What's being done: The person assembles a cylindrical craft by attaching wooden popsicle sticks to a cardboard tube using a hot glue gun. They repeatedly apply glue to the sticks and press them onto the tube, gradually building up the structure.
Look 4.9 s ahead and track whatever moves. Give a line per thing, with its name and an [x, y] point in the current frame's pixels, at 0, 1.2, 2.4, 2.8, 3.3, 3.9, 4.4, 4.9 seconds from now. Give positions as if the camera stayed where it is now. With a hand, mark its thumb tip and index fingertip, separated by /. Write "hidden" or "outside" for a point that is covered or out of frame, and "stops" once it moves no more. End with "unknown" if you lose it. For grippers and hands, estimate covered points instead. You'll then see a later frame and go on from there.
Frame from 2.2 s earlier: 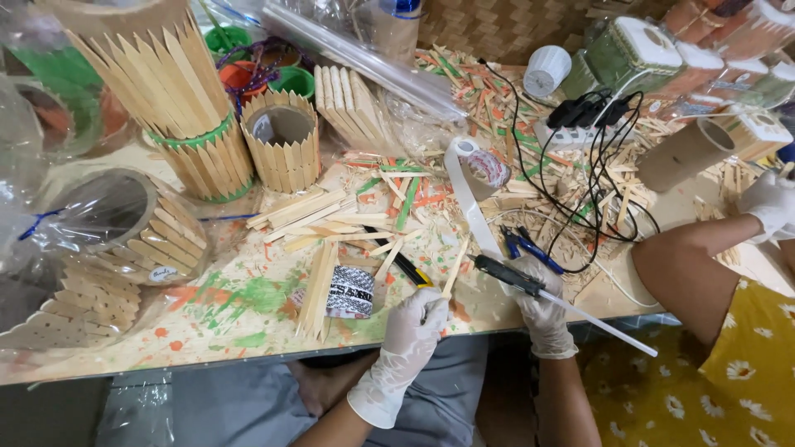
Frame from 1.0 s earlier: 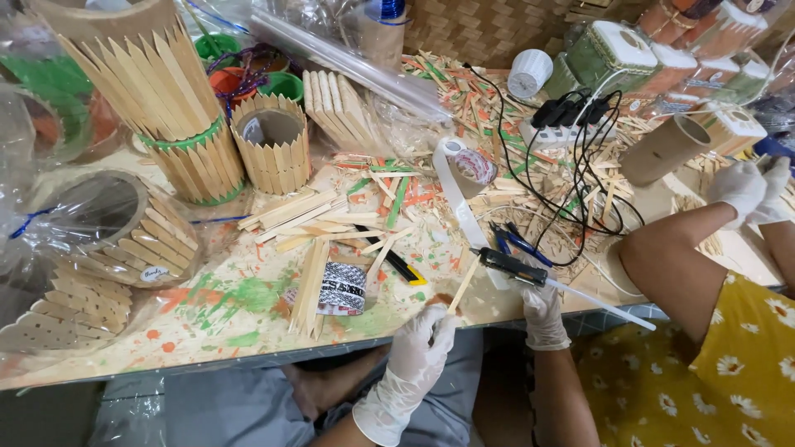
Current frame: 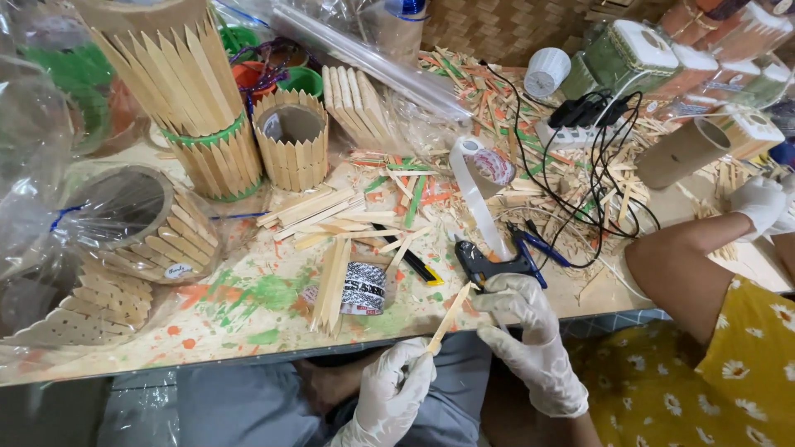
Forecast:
pointed wooden popsicle stick: [448, 318] [413, 327] [410, 327] [409, 327] [410, 327] [409, 326] [417, 343] [397, 315]
left hand: [429, 367]/[431, 361] [396, 377]/[397, 372] [392, 376]/[397, 363] [391, 375]/[399, 362] [392, 374]/[398, 363] [389, 376]/[395, 363] [385, 383]/[398, 375] [327, 406]/[338, 374]
right hand: [478, 336]/[476, 314] [485, 292]/[474, 278] [452, 308]/[442, 289] [463, 302]/[459, 325] [457, 306]/[446, 275] [472, 297]/[478, 303] [441, 315]/[434, 306] [403, 271]/[410, 234]

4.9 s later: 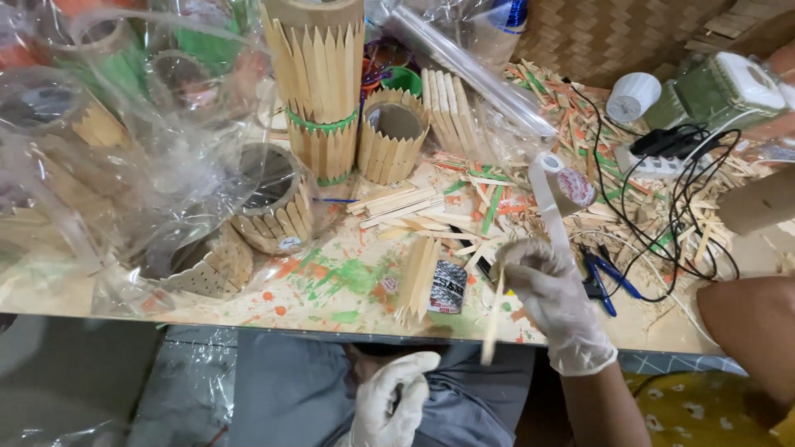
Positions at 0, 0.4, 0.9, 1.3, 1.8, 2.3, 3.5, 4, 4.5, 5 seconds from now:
pointed wooden popsicle stick: [494, 317] [442, 283] [442, 284] [442, 287] [440, 286] [439, 286] [445, 280] [443, 281] [444, 278] [440, 272]
left hand: [422, 389]/[435, 362] [421, 329]/[408, 287] [426, 329]/[429, 316] [427, 333]/[429, 322] [427, 336]/[434, 313] [429, 334]/[439, 314] [435, 340]/[442, 321] [434, 340]/[439, 317] [436, 339]/[441, 320] [429, 329]/[435, 310]
right hand: [504, 276]/[517, 242] [461, 251]/[454, 233] [458, 252]/[450, 241] [458, 255]/[453, 247] [456, 259]/[453, 247] [454, 259]/[448, 246] [460, 266]/[452, 254] [471, 246]/[471, 249] [447, 283]/[446, 273] [486, 281]/[457, 260]

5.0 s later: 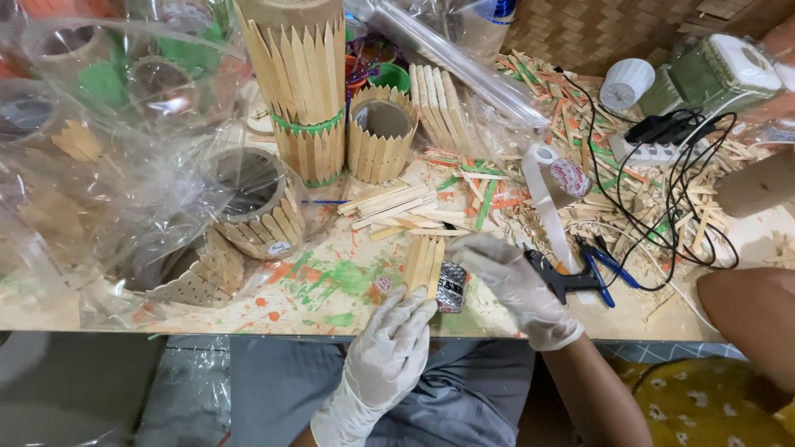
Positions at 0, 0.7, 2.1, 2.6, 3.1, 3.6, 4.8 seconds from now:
black hot glue gun: [553, 278] [553, 278] [553, 278] [564, 278] [605, 288] [596, 288] [597, 283]
cardboard tube with black-and-white label, partly covered in sticks: [434, 278] [456, 271] stops
pointed wooden popsicle stick: hidden hidden [515, 331] [509, 301] [534, 267] [542, 263] [549, 263]
left hand: [426, 327]/[430, 308] [364, 303]/[369, 277] [496, 360]/[506, 360] [493, 336]/[504, 335] [524, 301]/[526, 295] [532, 297]/[535, 293] [537, 299]/[543, 296]
right hand: [483, 278]/[454, 257] [548, 282]/[538, 264] [578, 304]/[579, 265] [589, 296]/[579, 261] [596, 303]/[592, 274] [593, 302]/[583, 276] [595, 296]/[590, 282]

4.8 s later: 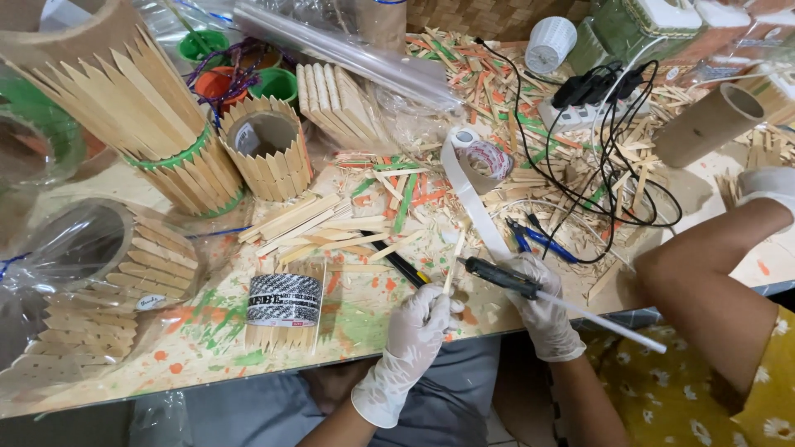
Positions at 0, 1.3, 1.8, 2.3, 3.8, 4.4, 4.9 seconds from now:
black hot glue gun: [502, 277] [341, 359] stops
cardboard tube with black-and-white label, partly covered in sticks: [284, 305] [284, 305] [284, 305] [343, 299] [364, 308] stops
pointed wooden popsicle stick: [453, 262] [399, 357] [393, 406] [374, 371] [360, 330] stops
left hand: [445, 304]/[453, 299] [373, 399]/[394, 402] [237, 382]/[161, 357] [306, 361]/[294, 328] [331, 367]/[331, 346] [337, 370]/[327, 347] [354, 378]/[335, 347]
right hand: [503, 290]/[499, 275] [432, 338]/[424, 316] [428, 354]/[427, 351] [391, 306]/[386, 309] [383, 286]/[381, 280] stops

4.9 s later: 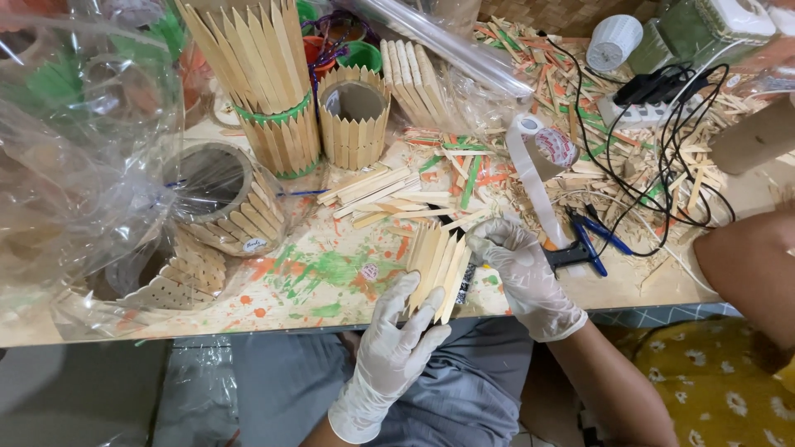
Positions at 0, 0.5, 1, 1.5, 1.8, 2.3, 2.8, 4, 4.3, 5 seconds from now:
cardboard tube with black-and-white label, partly covered in sticks: [440, 269] [440, 270] [439, 271] [434, 268] [429, 266] [427, 260] [431, 262] [430, 272] [427, 276] [414, 278]
pointed wooden popsicle stick: [455, 283] [453, 284] [451, 285] [444, 280] [435, 270] [433, 261] [434, 262] [422, 268] [416, 272] [384, 264]
left hand: [447, 327]/[440, 295] [446, 326]/[436, 296] [443, 323]/[434, 294] [439, 321]/[428, 294] [429, 316]/[416, 285] [429, 311]/[416, 278] [410, 304]/[399, 264] [410, 306]/[409, 277] [415, 316]/[411, 286] [402, 317]/[385, 281]
right hand: [473, 246]/[475, 242] [473, 246]/[474, 243] [470, 246]/[474, 244] [467, 245]/[466, 237] [454, 261]/[452, 224] [436, 260]/[438, 246] [468, 245]/[454, 239] [486, 230]/[483, 218] [506, 256]/[503, 241] [512, 263]/[512, 248]

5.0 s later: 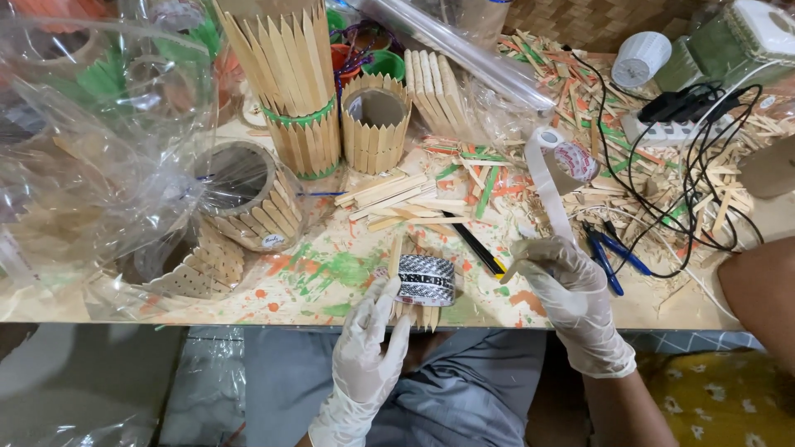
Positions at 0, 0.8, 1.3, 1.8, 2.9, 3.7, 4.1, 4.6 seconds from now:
black hot glue gun: [559, 271] [559, 271] [571, 262] [615, 270] [603, 265] [584, 262] [558, 261] [542, 254]
cardboard tube with black-and-white label, partly covered in sticks: [422, 283] [401, 278] stops
pointed wooden popsicle stick: [512, 269] [515, 319] [514, 303] [529, 248] [550, 244] [537, 251] [526, 283] [521, 334]
left hand: [408, 321]/[393, 283] [485, 355]/[498, 352] [499, 337]/[511, 331] [524, 284]/[532, 282] [538, 281]/[545, 271] [526, 288]/[536, 286] [509, 321]/[524, 327] [483, 368]/[499, 367]
right hand: [521, 273]/[522, 259] [555, 318]/[565, 284] [590, 279]/[579, 239] [585, 277]/[590, 246] [591, 280]/[581, 258] [578, 268]/[587, 238] [584, 273]/[579, 240] [547, 303]/[540, 281]

